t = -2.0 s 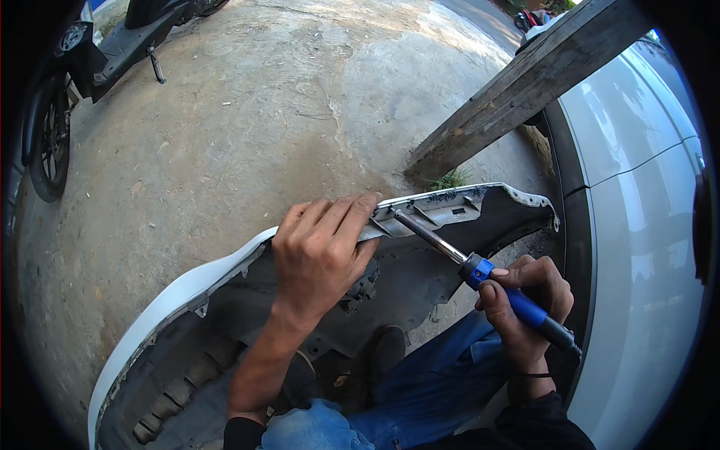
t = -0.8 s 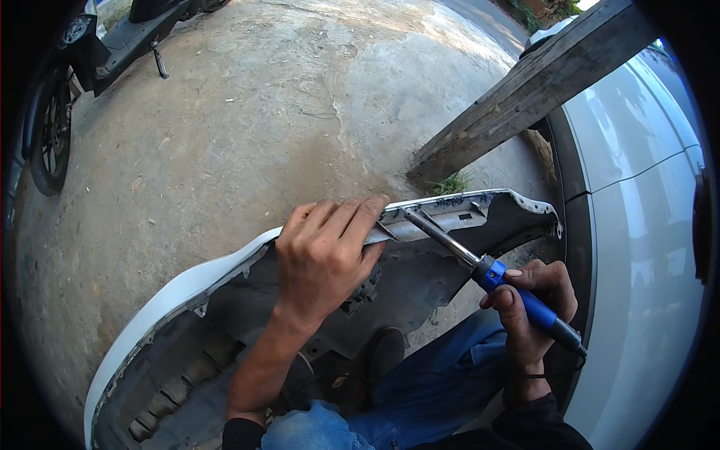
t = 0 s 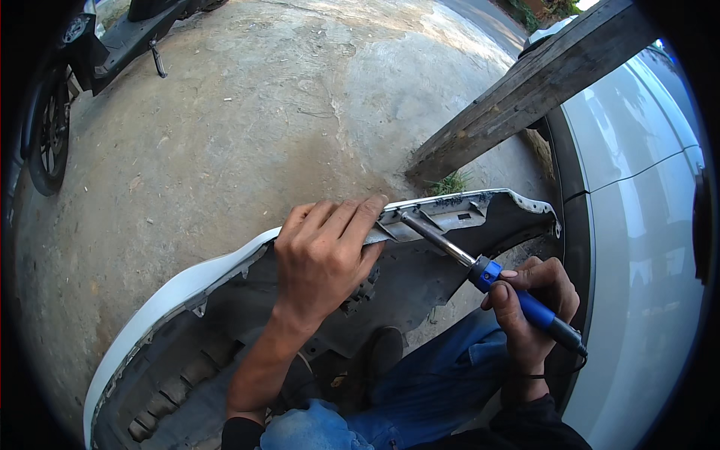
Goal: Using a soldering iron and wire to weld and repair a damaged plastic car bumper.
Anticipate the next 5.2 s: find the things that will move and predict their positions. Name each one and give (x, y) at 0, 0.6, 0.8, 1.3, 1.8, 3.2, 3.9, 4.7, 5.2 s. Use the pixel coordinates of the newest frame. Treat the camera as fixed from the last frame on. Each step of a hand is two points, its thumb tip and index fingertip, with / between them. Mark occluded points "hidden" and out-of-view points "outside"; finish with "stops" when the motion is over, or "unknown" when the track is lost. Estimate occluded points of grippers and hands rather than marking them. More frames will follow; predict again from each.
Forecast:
right hand: (490, 286)/(513, 284) (498, 288)/(520, 282) (498, 283)/(514, 279) (505, 274)/(515, 269) (505, 276)/(514, 266) (504, 275)/(515, 268) (493, 281)/(512, 277) stops

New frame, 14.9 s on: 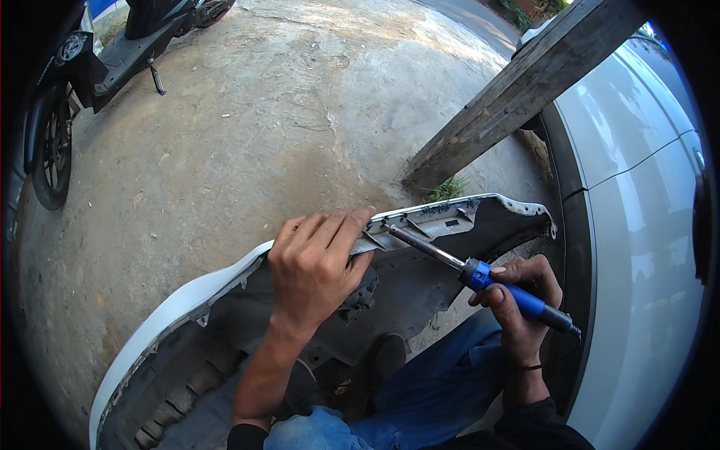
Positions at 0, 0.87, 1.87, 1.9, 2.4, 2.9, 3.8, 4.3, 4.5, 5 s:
right hand: (485, 288)/(498, 277) (470, 299)/(494, 287) (470, 297)/(495, 288) (470, 297)/(495, 288) (482, 293)/(501, 281) (480, 294)/(499, 282) stops

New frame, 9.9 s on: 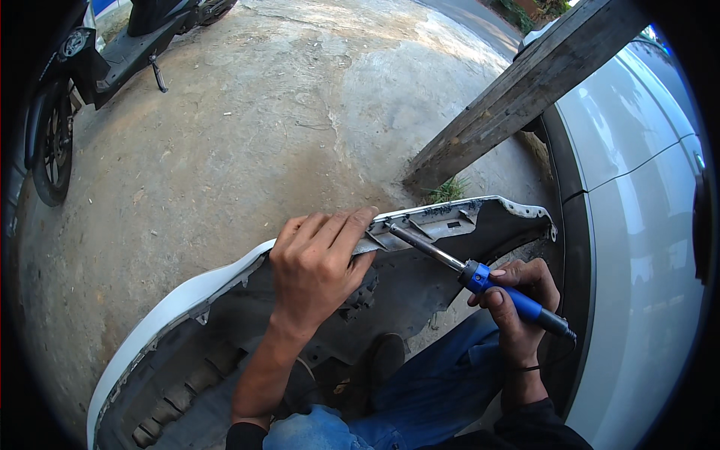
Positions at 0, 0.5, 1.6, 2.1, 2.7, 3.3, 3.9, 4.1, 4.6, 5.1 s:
blue-handled soldering iron: (480, 279) (485, 278) (483, 278) (483, 279) (622, 245) (612, 217) (518, 305) (490, 325) (475, 331) (468, 330)
white plastic car bumper: (302, 319) hidden hidden (302, 319) (314, 310) stops
right hand: (485, 291)/(497, 279) (487, 290)/(499, 278) (487, 291)/(500, 278) (486, 289)/(500, 277) (613, 287)/(614, 254) (584, 230)/(607, 218) (508, 309)/(518, 292) (486, 326)/(492, 315) (466, 339)/(472, 332) (458, 338)/(466, 332)

